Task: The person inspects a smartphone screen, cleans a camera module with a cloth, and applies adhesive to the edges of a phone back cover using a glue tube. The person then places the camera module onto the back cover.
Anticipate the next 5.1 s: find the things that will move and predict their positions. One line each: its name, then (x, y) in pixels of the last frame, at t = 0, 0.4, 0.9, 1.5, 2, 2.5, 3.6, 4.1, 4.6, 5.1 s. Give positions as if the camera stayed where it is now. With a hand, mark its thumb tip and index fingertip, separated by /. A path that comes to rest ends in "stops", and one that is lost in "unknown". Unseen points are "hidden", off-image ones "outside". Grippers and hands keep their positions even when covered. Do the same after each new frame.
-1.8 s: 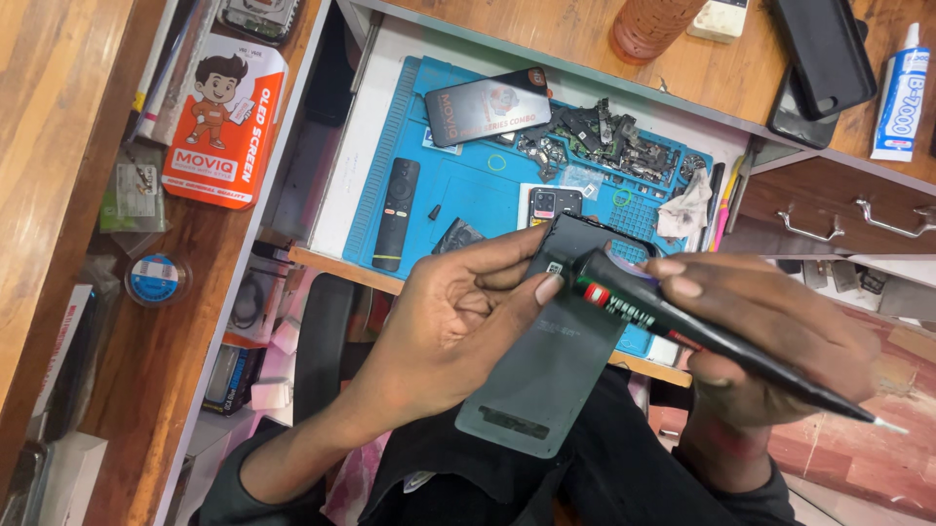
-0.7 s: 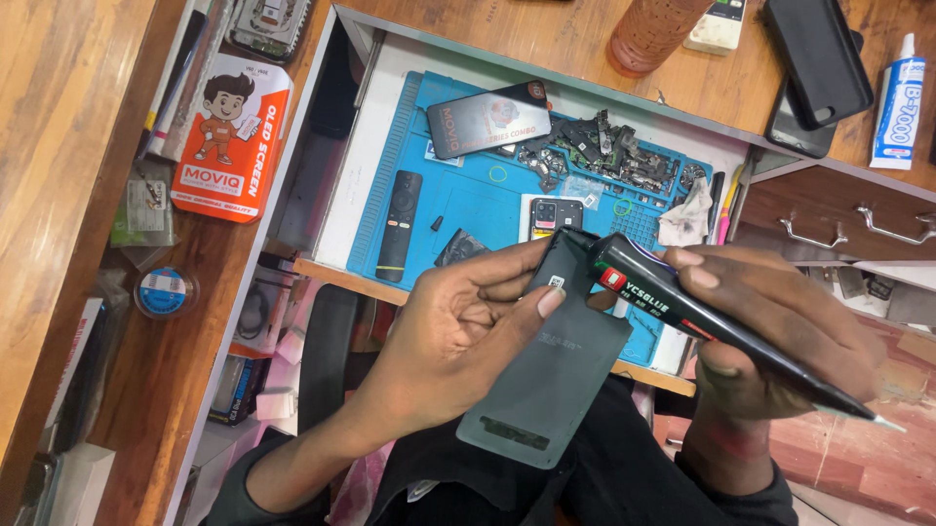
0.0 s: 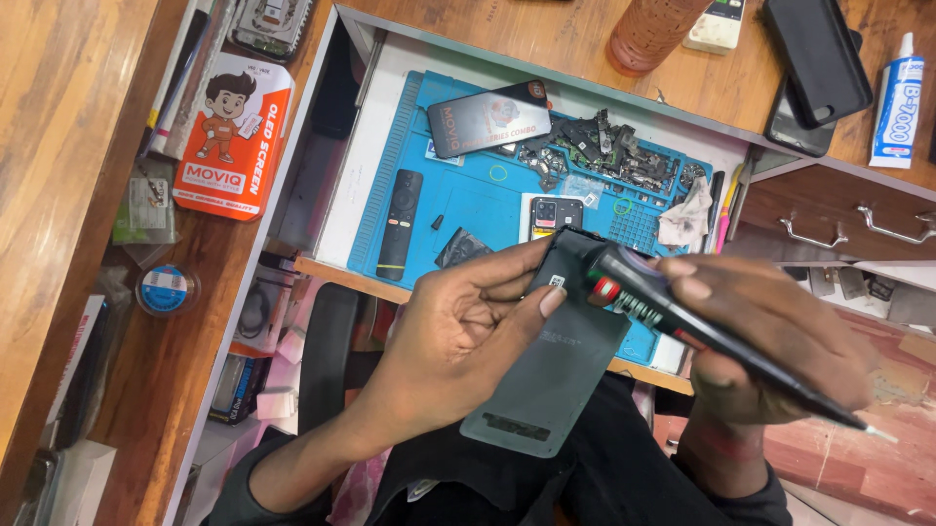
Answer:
dark grey phone back cover: (556, 346) (555, 348) (554, 329) (564, 339) (550, 335) (549, 313) (568, 287) (578, 299) (573, 290) (571, 284)
black YCS glue tube: (727, 343) (727, 343) (789, 328) (823, 333) (721, 365) (685, 339) (707, 323) (740, 314) (725, 334) (712, 338)
left hand: (551, 302)/(567, 243) (550, 305)/(569, 246) (541, 275)/(562, 223) (526, 288)/(614, 291) (509, 268)/(575, 208) (506, 226)/(576, 186) (522, 195)/(592, 149) (533, 205)/(596, 163) (531, 201)/(608, 151) (516, 193)/(598, 146)
right hand: (704, 374)/(700, 277) (698, 376)/(696, 275) (796, 372)/(755, 288) (879, 377)/(827, 300) (686, 372)/(706, 291) (657, 355)/(667, 286) (705, 335)/(687, 276) (738, 312)/(722, 260) (725, 319)/(708, 275) (701, 335)/(683, 286)

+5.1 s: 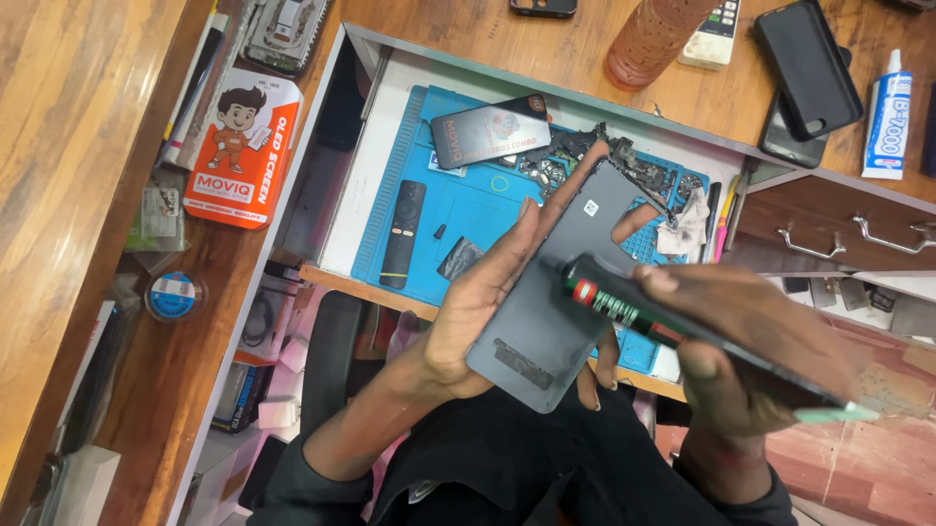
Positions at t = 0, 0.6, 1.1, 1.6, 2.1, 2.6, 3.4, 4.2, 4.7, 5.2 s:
dark grey phone back cover: (566, 286) (562, 279) (567, 283) (563, 282) (561, 266) (561, 263) (566, 307) (555, 316) (563, 296) (547, 307)
black YCS glue tube: (702, 336) (685, 337) (727, 281) (724, 332) (665, 360) (665, 362) (803, 301) (636, 285) (659, 240) (668, 249)
left hand: (512, 198)/(591, 153) (500, 188)/(582, 144) (512, 199)/(585, 154) (510, 183)/(593, 140) (487, 180)/(578, 141) (479, 172)/(567, 137) (545, 218)/(598, 192) (591, 348)/(565, 232) (548, 262)/(536, 224) (551, 258)/(538, 232)
right hand: (691, 333)/(674, 287) (680, 342)/(659, 285) (731, 260)/(712, 228) (737, 319)/(699, 277) (662, 353)/(639, 297) (668, 346)/(642, 301) (665, 297)/(686, 238) (572, 312)/(566, 260) (576, 273)/(583, 246) (575, 266)/(580, 252)

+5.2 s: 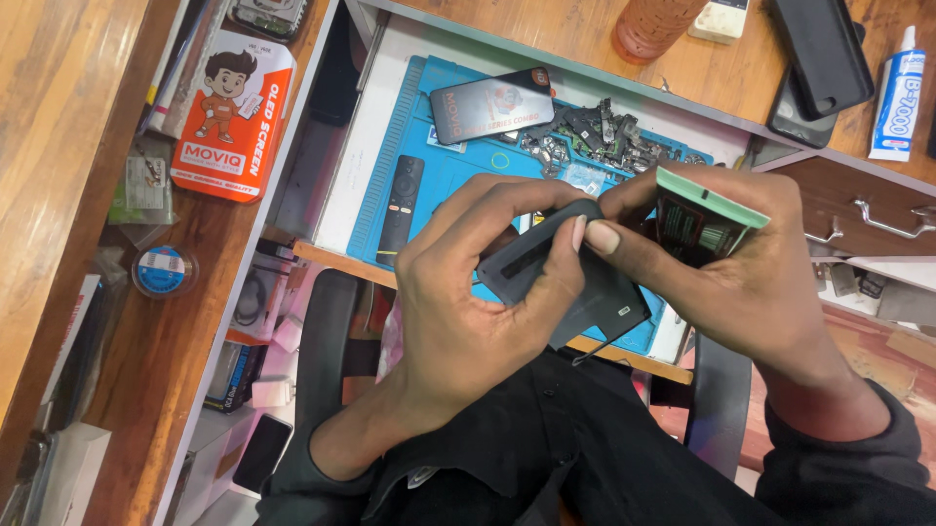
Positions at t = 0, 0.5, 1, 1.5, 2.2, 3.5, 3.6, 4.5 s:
dark grey phone back cover: (567, 281) (563, 296) (559, 301) (564, 304) (559, 285) (576, 296) (576, 293) (590, 274)
black YCS glue tube: (699, 222) (708, 232) (714, 232) (708, 229) (704, 242) (711, 282) (714, 282) (790, 247)
left hand: (576, 228)/(563, 200) (584, 246)/(572, 202) (585, 247)/(573, 216) (576, 243)/(570, 214) (576, 242)/(567, 212) (585, 264)/(586, 239) (587, 264)/(587, 238) (564, 245)/(561, 206)
right hand: (597, 239)/(603, 225) (605, 237)/(607, 234) (604, 240)/(604, 238) (605, 238)/(596, 243) (602, 244)/(601, 235) (606, 266)/(616, 249) (607, 266)/(617, 250) (667, 253)/(660, 232)

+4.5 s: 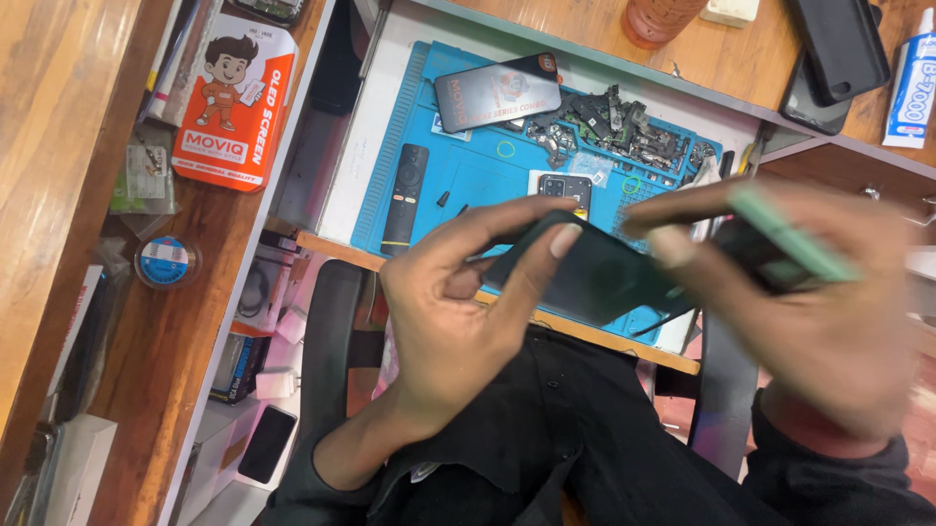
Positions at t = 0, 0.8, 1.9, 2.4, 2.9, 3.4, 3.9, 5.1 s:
dark grey phone back cover: (588, 273) (634, 248) (573, 181) (588, 187) (590, 188) (600, 191) (607, 196) (534, 241)
black YCS glue tube: (787, 245) (826, 254) (658, 238) (661, 299) (658, 308) (670, 309) (675, 313) (806, 284)
left hand: (561, 244)/(558, 204) (548, 237)/(510, 147) (543, 235)/(488, 130) (564, 255)/(517, 132) (565, 257)/(534, 155) (571, 262)/(544, 160) (579, 266)/(551, 160) (507, 215)/(502, 191)
right hand: (665, 251)/(658, 231) (755, 252)/(762, 226) (748, 225)/(647, 205) (703, 317)/(643, 246) (690, 329)/(645, 252) (700, 340)/(656, 258) (710, 345)/(659, 267) (885, 343)/(809, 261)

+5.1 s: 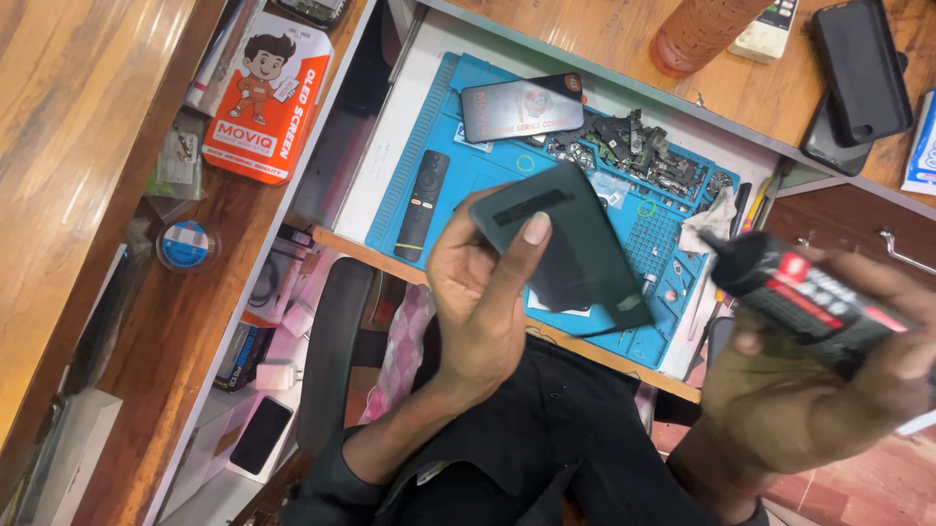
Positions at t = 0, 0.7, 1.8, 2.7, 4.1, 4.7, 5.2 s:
dark grey phone back cover: (565, 251) (549, 292) (557, 283) (559, 278) (566, 277) (570, 278) (578, 274)
black YCS glue tube: (834, 314) (728, 324) (692, 325) (702, 323) (699, 331) (703, 331) (706, 335)
left hand: (540, 225)/(536, 201) (419, 221)/(521, 154) (459, 230)/(582, 164) (467, 233)/(586, 157) (484, 239)/(592, 166) (491, 240)/(599, 160) (500, 242)/(604, 152)
right hand: (912, 378)/(838, 292) (740, 337)/(721, 266) (693, 325)/(690, 261) (707, 332)/(697, 265) (715, 336)/(690, 270) (712, 355)/(680, 286) (716, 359)/(683, 284)

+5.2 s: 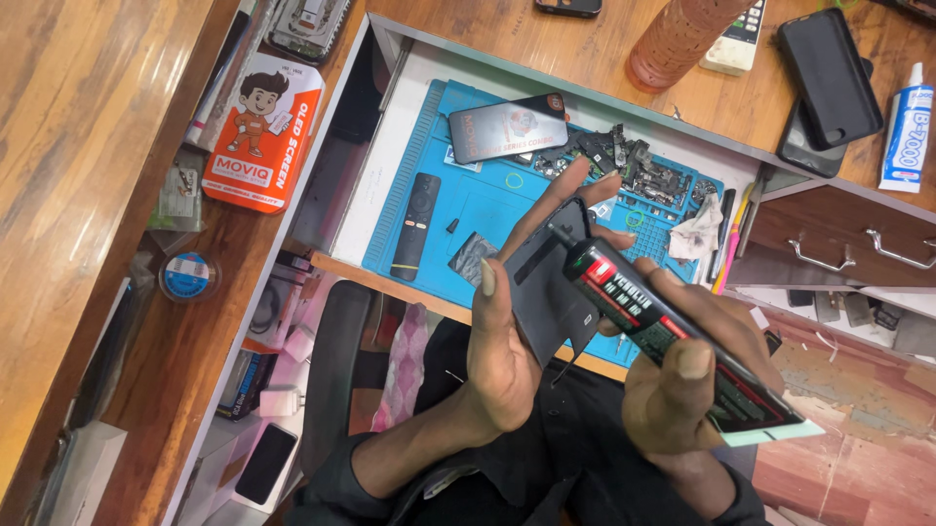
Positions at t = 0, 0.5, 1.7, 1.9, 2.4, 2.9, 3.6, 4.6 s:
dark grey phone back cover: (553, 286) (554, 289) (545, 299) (544, 295) (540, 249) (543, 248) (553, 251) (519, 287)
black YCS glue tube: (682, 339) (689, 335) (640, 368) (639, 349) (605, 248) (628, 242) (637, 245) (658, 260)
left hand: (473, 259)/(575, 170) (472, 261)/(577, 173) (449, 255)/(569, 182) (456, 233)/(574, 177) (481, 157)/(585, 134) (498, 156)/(592, 127) (506, 159)/(597, 126) (525, 151)/(624, 159)
right hand: (689, 361)/(659, 292) (699, 361)/(669, 295) (658, 382)/(629, 314) (655, 350)/(627, 288) (599, 234)/(590, 195) (616, 226)/(611, 191) (624, 234)/(616, 195) (633, 251)/(636, 207)

